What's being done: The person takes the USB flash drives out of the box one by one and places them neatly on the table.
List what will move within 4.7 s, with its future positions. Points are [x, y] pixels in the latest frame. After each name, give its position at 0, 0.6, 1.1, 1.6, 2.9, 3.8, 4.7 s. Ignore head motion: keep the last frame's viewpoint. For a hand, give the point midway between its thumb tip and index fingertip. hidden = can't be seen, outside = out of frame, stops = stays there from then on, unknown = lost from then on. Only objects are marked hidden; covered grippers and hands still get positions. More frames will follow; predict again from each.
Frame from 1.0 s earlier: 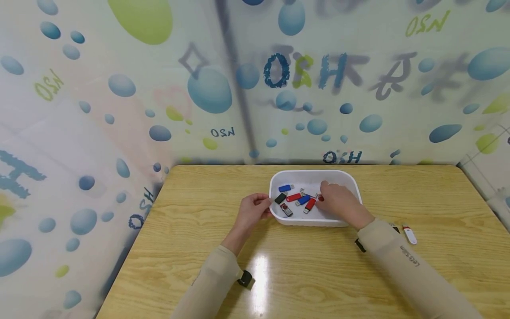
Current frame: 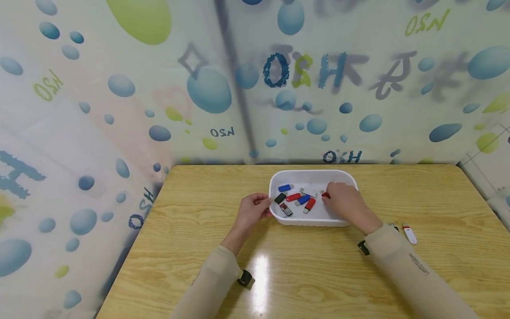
dark red USB flash drive: [325, 195] [339, 193] [356, 194] [380, 197] [421, 211] [425, 222] [423, 230]
right hand: [322, 199] [336, 199] [351, 199] [374, 202] [417, 215] [423, 224] [422, 236]

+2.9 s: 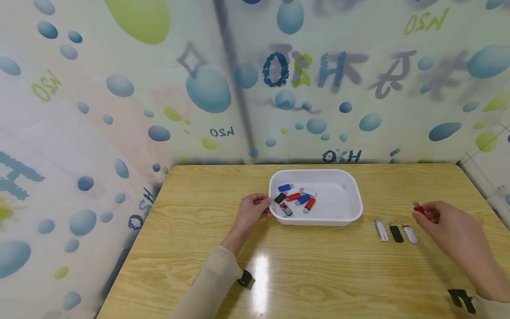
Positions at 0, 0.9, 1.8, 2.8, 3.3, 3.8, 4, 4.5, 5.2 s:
dark red USB flash drive: [421, 210] [425, 221] [423, 229] [421, 230] [423, 233] stops
right hand: [417, 214] [423, 223] [421, 235] [419, 237] [428, 213] [393, 205] [378, 203] [347, 201] [321, 203]

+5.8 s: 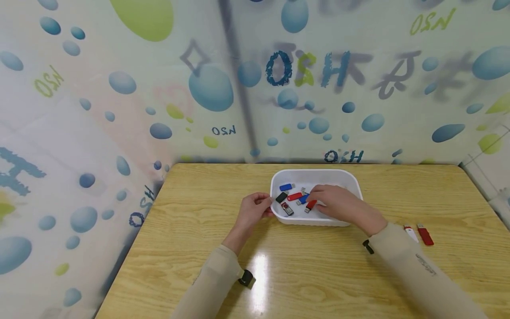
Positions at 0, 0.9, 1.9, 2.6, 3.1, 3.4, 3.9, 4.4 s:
bright red USB flash drive: [311, 206] [310, 207] [310, 207] [311, 203] [321, 199] [330, 201] [351, 203] [375, 205]
right hand: [308, 208] [305, 209] [304, 209] [306, 206] [317, 202] [324, 204] [344, 208] [367, 209]

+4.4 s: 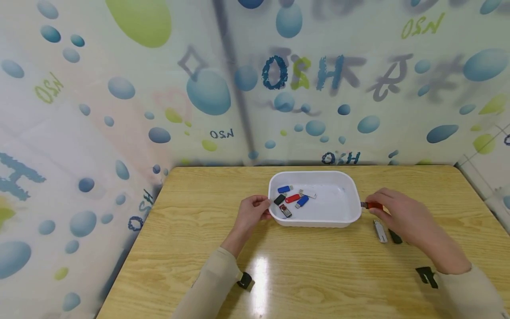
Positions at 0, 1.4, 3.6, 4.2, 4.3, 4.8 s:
bright red USB flash drive: [372, 206] [420, 213] [434, 230] [434, 234] stops
right hand: [364, 210] [412, 216] [432, 235] [436, 230] [438, 227] [420, 209]

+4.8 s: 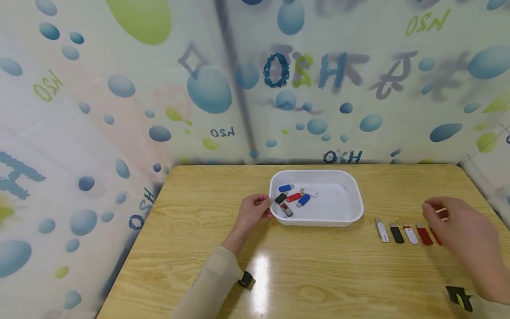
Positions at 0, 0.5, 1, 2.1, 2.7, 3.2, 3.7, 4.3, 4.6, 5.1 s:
red and silver swivel USB flash drive: [286, 209] [286, 209] [286, 209] [286, 209] [285, 206] [284, 206] [284, 206] [286, 201] [290, 196] [300, 194]
right hand: [422, 208] [388, 201] [339, 196] [284, 201] [280, 207] [281, 212] [282, 211] [285, 208] [286, 203] [294, 200]

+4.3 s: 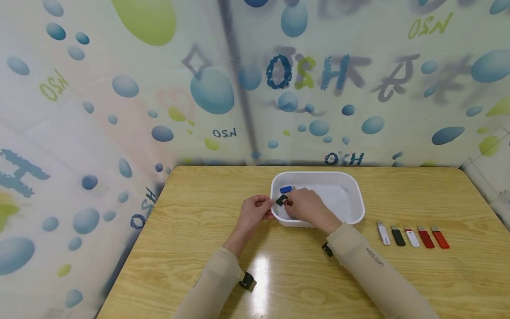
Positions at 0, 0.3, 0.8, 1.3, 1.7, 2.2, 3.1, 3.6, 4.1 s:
red and silver swivel USB flash drive: [288, 202] [291, 198] [302, 195] [315, 194] [328, 194] [345, 197] [382, 201] [403, 203] [421, 205]
right hand: [286, 209] [288, 205] [296, 201] [309, 200] [323, 200] [339, 203] [376, 207] [396, 207] [416, 210]

